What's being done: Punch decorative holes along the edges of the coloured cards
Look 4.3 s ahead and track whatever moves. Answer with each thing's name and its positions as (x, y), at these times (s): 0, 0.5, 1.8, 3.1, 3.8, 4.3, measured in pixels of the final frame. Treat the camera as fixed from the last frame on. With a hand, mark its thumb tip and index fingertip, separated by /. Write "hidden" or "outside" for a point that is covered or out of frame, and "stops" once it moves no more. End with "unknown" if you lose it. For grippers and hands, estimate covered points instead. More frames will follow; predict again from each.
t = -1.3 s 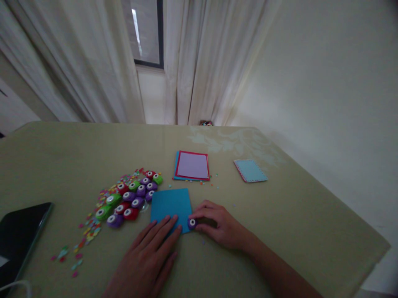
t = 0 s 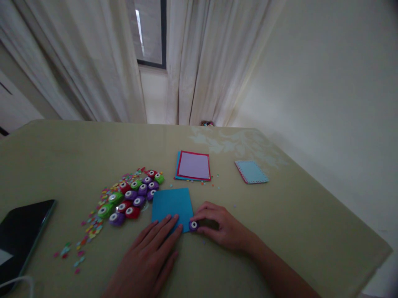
blue square card: (173, 209) (173, 210) (173, 211) (163, 234) (167, 223) (168, 218)
purple craft punch: (193, 225) (194, 225) (194, 225) (229, 190) stops
purple craft punch: (152, 195) (152, 195) (152, 195) (152, 195) (197, 201) (190, 202)
left hand: (174, 249)/(184, 226) (174, 249)/(184, 227) (174, 247)/(185, 227) (165, 256)/(177, 243) (170, 241)/(177, 215) (172, 236)/(177, 209)
right hand: (196, 231)/(189, 222) (196, 230)/(192, 218) (192, 229)/(199, 214) (165, 201)/(161, 189) (192, 206)/(195, 201) (186, 211)/(186, 201)

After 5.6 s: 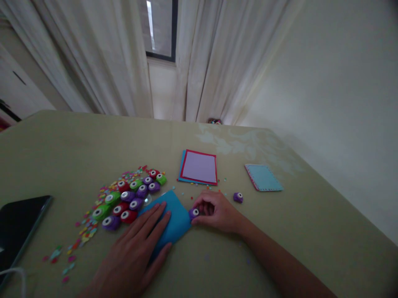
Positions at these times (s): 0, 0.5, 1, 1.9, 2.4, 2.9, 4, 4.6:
blue square card: (164, 222) (168, 222) (167, 222) (167, 222) (166, 221) (166, 220) (172, 233) (172, 231)
purple craft punch: (194, 214) (191, 218) (192, 221) (193, 221) (192, 222) (193, 220) (223, 192) (223, 192)
green craft punch: (161, 179) (161, 179) (161, 179) (161, 179) (161, 179) (161, 179) (161, 178) (200, 198)
left hand: (169, 245)/(172, 213) (168, 243)/(175, 214) (168, 243)/(175, 215) (170, 243)/(176, 214) (172, 240)/(176, 214) (172, 240)/(176, 213) (173, 256)/(181, 224) (171, 252)/(179, 221)
right hand: (189, 226)/(193, 212) (192, 225)/(187, 214) (194, 228)/(189, 217) (192, 222)/(193, 209) (189, 227)/(194, 211) (191, 224)/(202, 211) (157, 185)/(152, 172) (202, 204)/(197, 196)

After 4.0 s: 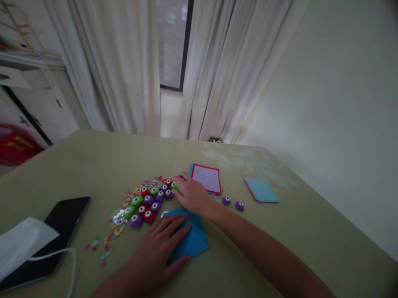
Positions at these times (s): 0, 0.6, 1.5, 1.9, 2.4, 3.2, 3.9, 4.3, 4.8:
green craft punch: (175, 186) (207, 206) (208, 226) (206, 227) (203, 227) (205, 228) stops
left hand: (185, 255)/(192, 226) (184, 252)/(190, 223) (183, 248)/(187, 222) (184, 249)/(187, 218) (184, 248)/(189, 218) (185, 249)/(190, 218) (186, 247)/(191, 218) stops
right hand: (173, 191)/(168, 180) (209, 210)/(204, 204) (208, 232)/(208, 222) (208, 234)/(207, 224) (207, 231)/(203, 224) (207, 219)/(207, 218) (201, 231)/(206, 224) (202, 233)/(209, 224) (204, 233)/(214, 223)

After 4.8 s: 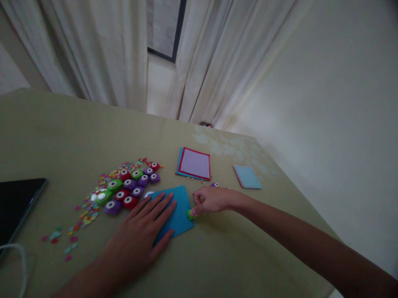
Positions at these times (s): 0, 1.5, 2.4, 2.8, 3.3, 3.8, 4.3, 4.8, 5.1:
blue square card: (170, 213) (173, 221) (170, 215) stops
green craft punch: (190, 214) (221, 193) stops
purple craft punch: (155, 178) (155, 178) (198, 212) (197, 211) (198, 212) (194, 213) (193, 215) stops
left hand: (172, 230)/(178, 203) (173, 240)/(179, 208) (170, 234)/(177, 205) stops
right hand: (191, 217)/(201, 208) (173, 191)/(168, 184) (197, 219)/(196, 211) (198, 215)/(195, 208) (198, 217)/(196, 210) (195, 219)/(192, 211) (195, 220)/(191, 211) stops

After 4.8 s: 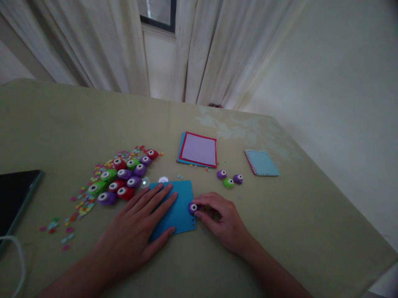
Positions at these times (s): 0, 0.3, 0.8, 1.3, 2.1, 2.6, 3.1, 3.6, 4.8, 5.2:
blue square card: (172, 208) (172, 208) (172, 207) (171, 207) (171, 206) (171, 206) (172, 207) (176, 220) (173, 218) (173, 217)
purple craft punch: (193, 208) (193, 208) (193, 209) (193, 208) (193, 207) (193, 206) (222, 187) (224, 185) stops
green craft punch: (97, 190) (97, 190) (97, 190) (97, 190) (97, 190) (97, 190) (97, 190) (93, 185) (204, 205) (204, 209)
left hand: (172, 229)/(178, 195) (172, 228)/(179, 194) (172, 228)/(179, 194) (175, 227)/(180, 194) (175, 226)/(180, 194) (175, 225)/(180, 194) (176, 228)/(180, 195) (176, 243)/(178, 205) (172, 239)/(183, 206) (172, 239)/(182, 206)
right hand: (195, 213)/(191, 205) (195, 213)/(191, 205) (191, 206)/(198, 203) (187, 209)/(197, 203) (186, 209)/(206, 203) (187, 209)/(206, 203) (213, 183)/(226, 184) (77, 192)/(87, 183) (204, 213)/(203, 205) (207, 218)/(199, 204)

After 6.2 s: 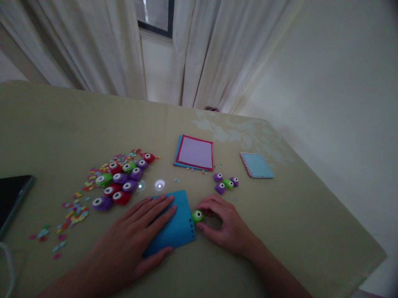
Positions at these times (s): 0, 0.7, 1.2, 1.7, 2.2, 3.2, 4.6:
green craft punch: (198, 216) (191, 213) (192, 212) (191, 213) (191, 213) (189, 213) (213, 189)
red craft punch: (121, 198) (121, 198) (121, 198) (121, 198) (121, 198) (121, 198) (150, 193)
right hand: (199, 225)/(196, 212) (195, 217)/(192, 207) (195, 216)/(191, 206) (193, 207)/(195, 206) (188, 214)/(197, 206) (189, 214)/(202, 206) (161, 195)/(154, 191)

